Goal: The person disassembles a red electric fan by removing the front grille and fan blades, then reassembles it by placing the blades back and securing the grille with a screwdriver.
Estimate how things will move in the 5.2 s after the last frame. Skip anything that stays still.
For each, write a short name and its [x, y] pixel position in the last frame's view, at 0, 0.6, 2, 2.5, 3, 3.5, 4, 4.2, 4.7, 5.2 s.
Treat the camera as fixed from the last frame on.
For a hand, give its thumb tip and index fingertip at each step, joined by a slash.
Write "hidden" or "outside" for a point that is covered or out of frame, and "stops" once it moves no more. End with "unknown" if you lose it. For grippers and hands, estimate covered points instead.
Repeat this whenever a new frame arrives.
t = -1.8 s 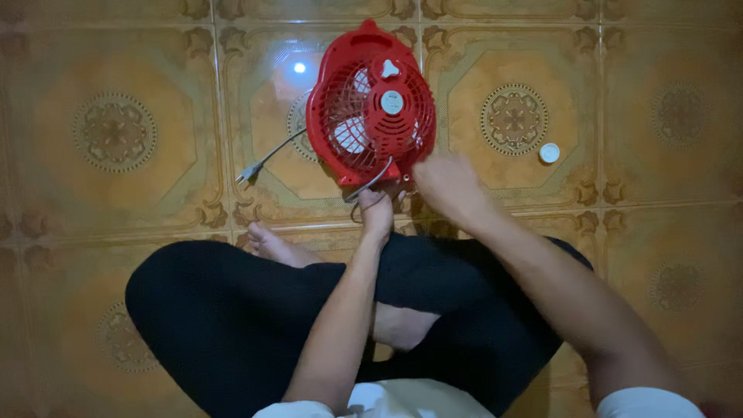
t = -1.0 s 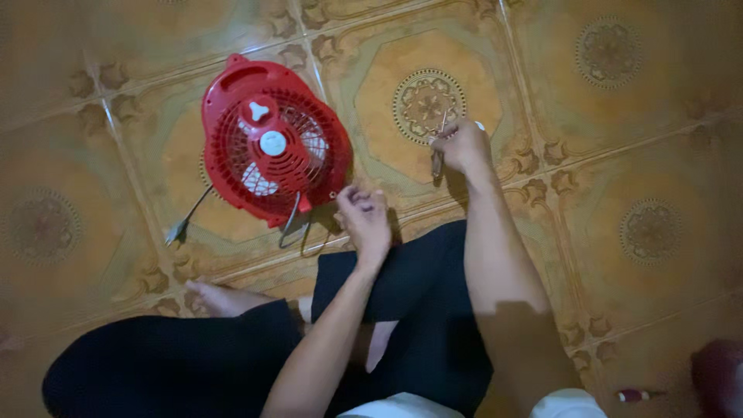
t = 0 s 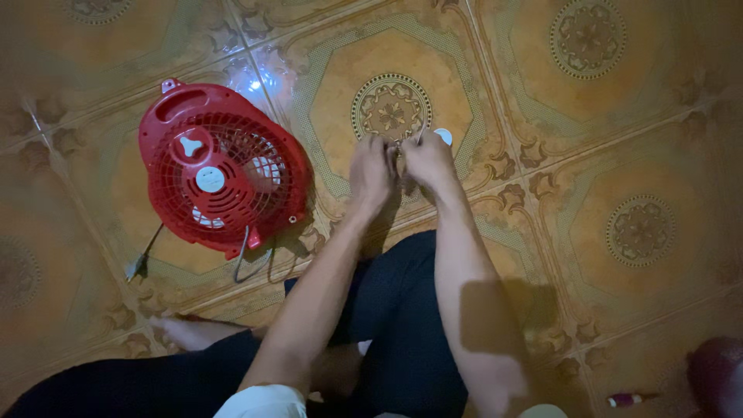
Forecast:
small metal screwdriver tool: [404, 157] [339, 187] [185, 262] [253, 244] [271, 236] [277, 230] [243, 250] [231, 259] hidden hidden
left hand: [392, 146]/[389, 146] [313, 202]/[312, 193] [247, 244]/[252, 231] [261, 240]/[265, 229] [264, 242]/[267, 231] [258, 244]/[262, 232] stops
right hand: [406, 140]/[410, 143] [324, 186]/[329, 194] [190, 279]/[201, 268] [246, 254]/[254, 247] [260, 242]/[263, 240] [265, 242]/[270, 239] [244, 263]/[236, 243] [235, 277]/[229, 250] [223, 292]/[212, 275] [223, 288]/[207, 274]

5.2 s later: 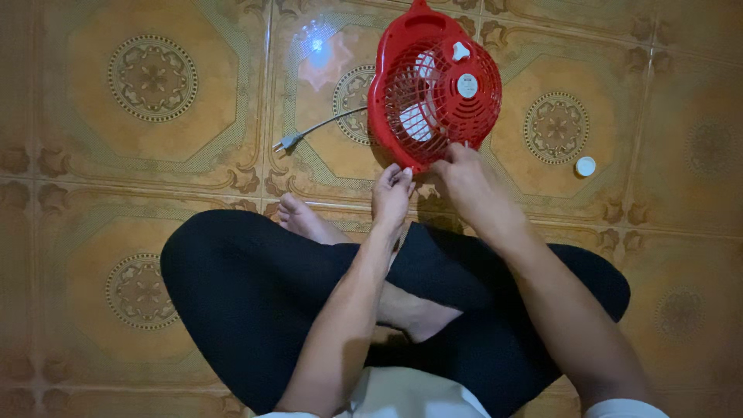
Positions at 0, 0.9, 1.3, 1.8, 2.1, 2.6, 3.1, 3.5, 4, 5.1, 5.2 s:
small metal screwdriver tool: hidden [429, 138] [425, 142] [417, 186] hidden hidden hidden [436, 140] hidden hidden [433, 145]
right hand: [440, 184]/[430, 166] [443, 187]/[429, 165] [431, 189]/[442, 164] [430, 179]/[433, 172] [425, 178]/[433, 175] [433, 173]/[439, 165] [434, 172]/[442, 171] [437, 170]/[444, 167] [442, 170]/[447, 172] [441, 174]/[450, 177] [437, 169]/[440, 161]

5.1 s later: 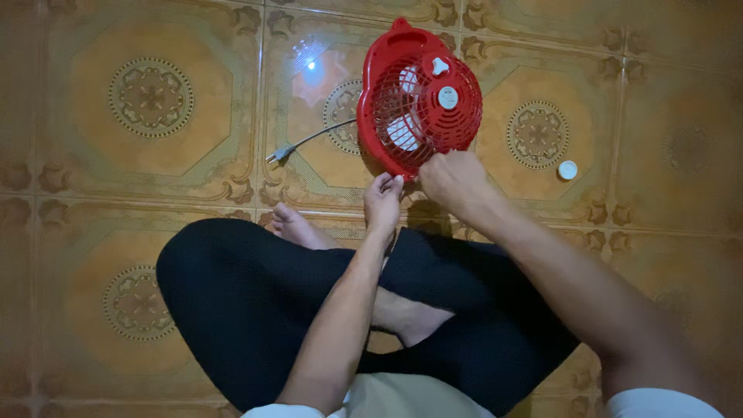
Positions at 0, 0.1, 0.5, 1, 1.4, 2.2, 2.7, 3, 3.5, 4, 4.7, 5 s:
red electric fan: [418, 100] [420, 99] [419, 101] [421, 101] [418, 100] [417, 102] [417, 102] [418, 102] [417, 103] [415, 101] [448, 104] [448, 104]
small metal screwdriver tool: hidden [421, 151] [420, 150] [419, 149] [418, 148] [419, 147] [420, 147] [420, 148] [418, 148] [417, 149] [539, 170] [536, 174]
left hand: [399, 178]/[396, 174] [400, 177]/[396, 173] [400, 179]/[396, 173] [401, 178]/[394, 174] [397, 177]/[394, 174] [398, 179]/[395, 175] [399, 179]/[396, 177] [399, 179]/[395, 177] [396, 180]/[393, 177] [393, 180]/[391, 174] [506, 205]/[506, 194] [531, 176]/[530, 168]
right hand: [430, 178]/[439, 181] [425, 173]/[428, 166] [413, 180]/[421, 171] [429, 174]/[434, 168] [426, 180]/[423, 167] [427, 179]/[437, 182] [425, 186]/[429, 181] [427, 181]/[435, 183] [412, 187]/[422, 190] [417, 188]/[423, 179] [535, 169]/[540, 169] [538, 168]/[537, 173]

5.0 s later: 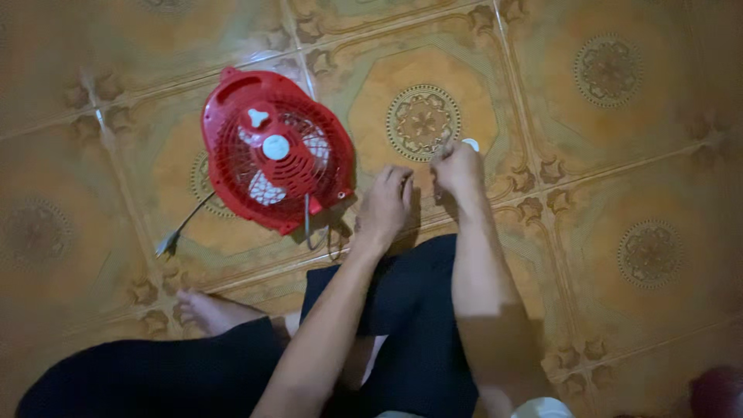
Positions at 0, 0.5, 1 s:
small metal screwdriver tool: [439, 165] [434, 165] [428, 151]
left hand: [411, 181]/[409, 173] [422, 160]/[423, 153] [398, 153]/[399, 152]
right hand: [438, 159]/[440, 163] [429, 162]/[432, 160] [410, 150]/[409, 146]

